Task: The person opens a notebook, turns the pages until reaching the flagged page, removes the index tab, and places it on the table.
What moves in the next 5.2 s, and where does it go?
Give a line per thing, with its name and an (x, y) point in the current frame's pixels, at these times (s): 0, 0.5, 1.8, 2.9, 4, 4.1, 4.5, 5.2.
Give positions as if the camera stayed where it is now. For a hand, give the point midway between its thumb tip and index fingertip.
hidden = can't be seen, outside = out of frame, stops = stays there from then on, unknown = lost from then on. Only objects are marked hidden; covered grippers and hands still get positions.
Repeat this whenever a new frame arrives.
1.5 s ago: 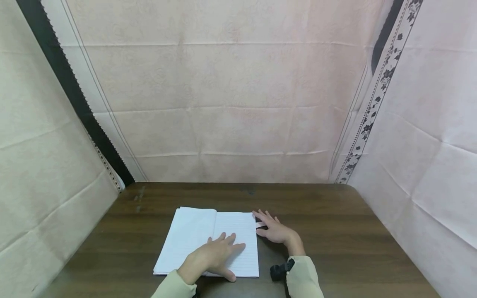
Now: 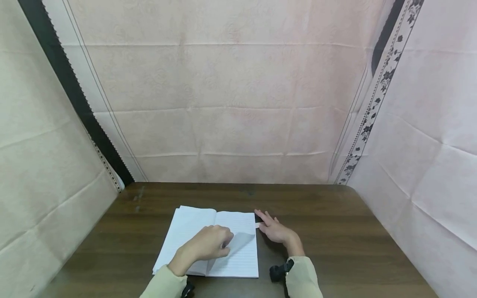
left hand: (225, 248) (234, 233) (235, 237) (218, 236) unknown
right hand: (255, 218) (251, 223) stops

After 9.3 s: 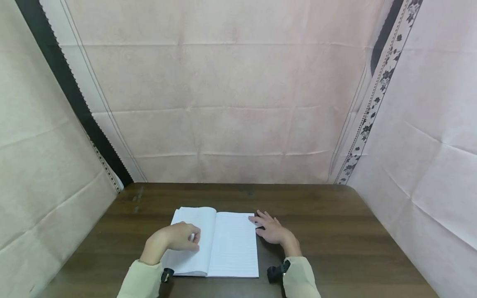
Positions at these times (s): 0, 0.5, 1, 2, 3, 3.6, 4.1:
left hand: (194, 248) (210, 248) (222, 253) (239, 267) (231, 260) (221, 254) (217, 250)

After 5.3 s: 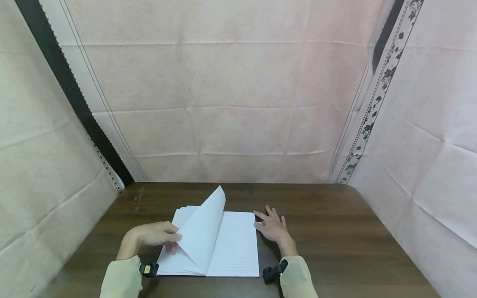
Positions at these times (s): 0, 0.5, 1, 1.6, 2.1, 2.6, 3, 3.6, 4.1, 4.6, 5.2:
left hand: (177, 244) (161, 259) (173, 241) (208, 234) (224, 256) (230, 258) (237, 263) (240, 266) (241, 245) (232, 242) (207, 239)

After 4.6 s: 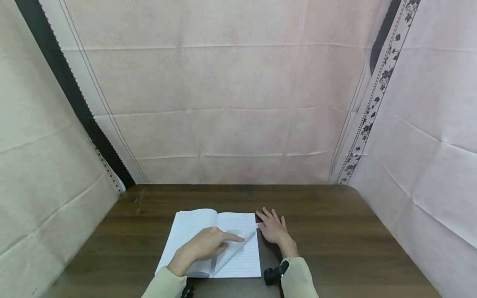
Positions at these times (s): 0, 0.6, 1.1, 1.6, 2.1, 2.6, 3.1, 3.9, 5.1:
left hand: (232, 243) (208, 240) (190, 252) (181, 255) (179, 255) (178, 251) (198, 244) (210, 251) (246, 268)

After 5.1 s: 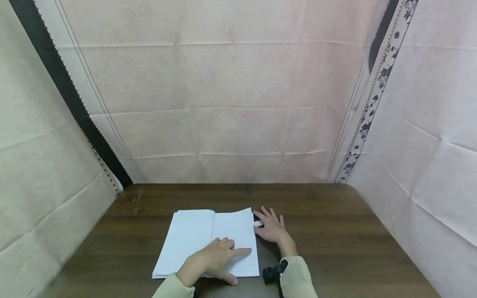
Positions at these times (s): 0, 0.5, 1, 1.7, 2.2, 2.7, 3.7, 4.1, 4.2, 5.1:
left hand: (244, 268) (252, 268) (248, 265) (227, 251) (208, 251) (206, 246) (180, 249) (178, 248) (179, 246) (214, 240)

